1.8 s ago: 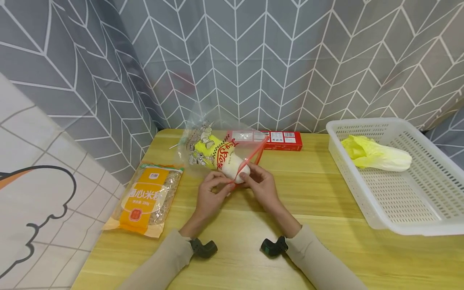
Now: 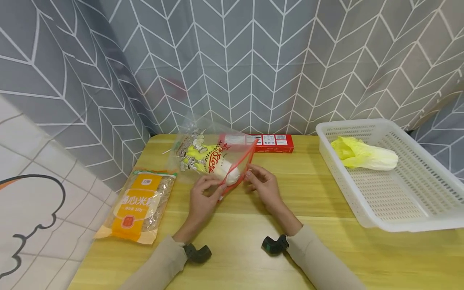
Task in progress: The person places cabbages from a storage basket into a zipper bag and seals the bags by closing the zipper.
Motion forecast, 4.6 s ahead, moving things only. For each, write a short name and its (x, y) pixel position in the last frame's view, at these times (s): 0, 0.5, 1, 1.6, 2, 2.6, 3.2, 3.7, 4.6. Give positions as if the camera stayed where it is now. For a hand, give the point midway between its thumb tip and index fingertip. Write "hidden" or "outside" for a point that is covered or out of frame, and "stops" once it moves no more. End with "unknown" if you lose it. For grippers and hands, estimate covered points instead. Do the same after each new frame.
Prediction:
right hand: (244, 170) (246, 169) (253, 152) (290, 130) (319, 122) (359, 135) (370, 153) (370, 152) (376, 159)

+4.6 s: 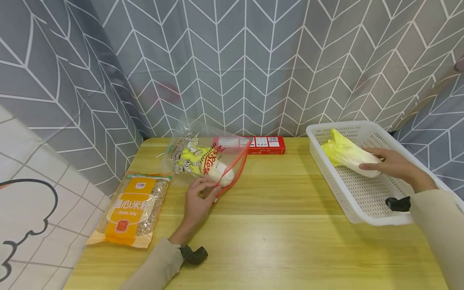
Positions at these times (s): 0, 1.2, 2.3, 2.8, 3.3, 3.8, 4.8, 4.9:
napa cabbage with flared yellow leaves: (352, 154) (357, 150) (357, 130) (335, 125) (310, 126) (291, 127) (259, 139) (258, 141)
right hand: (362, 158) (374, 144) (378, 131) (356, 127) (330, 126) (311, 125) (277, 138) (277, 142)

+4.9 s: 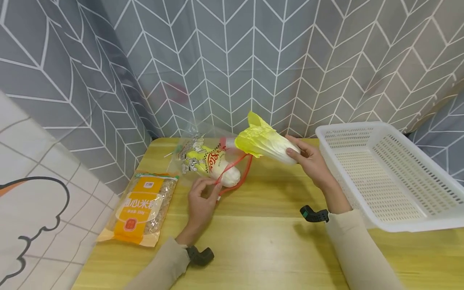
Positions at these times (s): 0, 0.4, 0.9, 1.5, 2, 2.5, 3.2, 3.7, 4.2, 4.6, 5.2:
clear Toy Story zipper bag with red seal: (210, 154) (209, 154) (209, 154) (212, 155) (212, 154) (210, 152) (208, 148) (205, 145) (204, 143) stops
napa cabbage with flared yellow leaves: (266, 142) (264, 148) (269, 152) (264, 173) (265, 174) (264, 176) (256, 166) (248, 159) (243, 159) (240, 162) (243, 160)
left hand: (218, 185) (218, 186) (220, 186) (219, 179) (227, 177) (225, 168) (221, 164) (214, 160) (209, 156) (204, 154) (214, 160)
right hand: (285, 143) (284, 150) (290, 154) (283, 167) (282, 167) (283, 169) (275, 163) (267, 159) (259, 165) (254, 170) (256, 162)

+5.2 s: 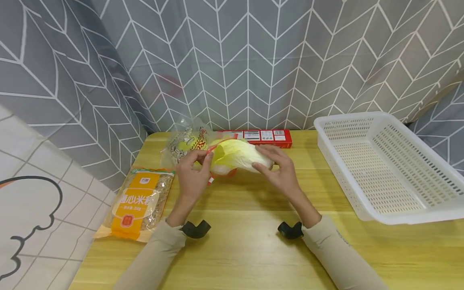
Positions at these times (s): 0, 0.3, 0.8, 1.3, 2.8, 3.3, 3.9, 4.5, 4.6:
clear Toy Story zipper bag with red seal: (196, 140) (196, 141) (195, 140) (195, 139) (200, 143) (199, 144) (202, 145) stops
napa cabbage with flared yellow leaves: (239, 155) (239, 151) (233, 155) (230, 157) (227, 151) (223, 152) (224, 148) stops
left hand: (209, 156) (209, 154) (206, 153) (203, 153) (216, 161) (211, 168) (215, 173) (218, 176) (218, 176)
right hand: (253, 156) (255, 151) (244, 159) (237, 167) (242, 149) (238, 159) (243, 153) stops

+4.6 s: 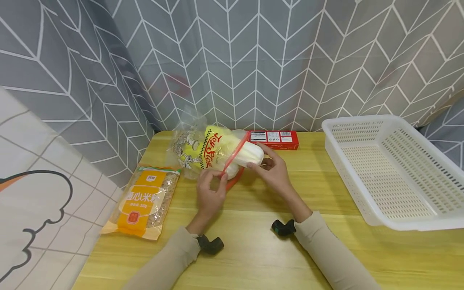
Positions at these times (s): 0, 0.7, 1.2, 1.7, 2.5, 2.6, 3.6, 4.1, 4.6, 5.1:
small yellow-white napa cabbage: (225, 168) (225, 168) (225, 168) (225, 168) (225, 168) (225, 168) (225, 168) (225, 168) (216, 163) (220, 164)
left hand: (225, 176) (226, 177) (226, 176) (229, 178) (229, 178) (229, 178) (230, 179) (231, 178) (232, 178) (243, 173)
right hand: (251, 154) (244, 148) (244, 150) (245, 147) (245, 150) (246, 150) (245, 154) (246, 155) (261, 159) (271, 159)

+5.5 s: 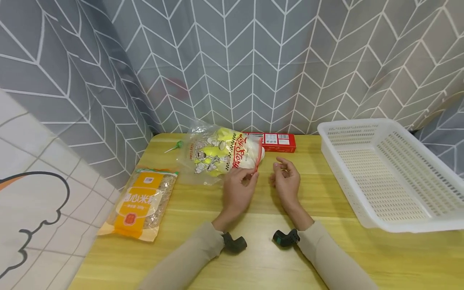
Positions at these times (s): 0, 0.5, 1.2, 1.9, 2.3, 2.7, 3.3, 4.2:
clear Toy Story zipper bag with red seal: (225, 153) (232, 159) (232, 159) (233, 163) (232, 163) (233, 163) (241, 169) (262, 187)
small yellow-white napa cabbage: (229, 161) (239, 166) (249, 172) (245, 171) (246, 171) (246, 171) (254, 174) (270, 181)
napa cabbage with flared yellow leaves: (236, 145) (246, 149) (247, 149) (246, 149) (246, 149) (246, 149) (247, 154) (255, 170)
left hand: (255, 173) (272, 175) (254, 165) (236, 156) unknown
right hand: (274, 161) (282, 160) (290, 164) (270, 194) (265, 201) (268, 198) (286, 188) (299, 164)

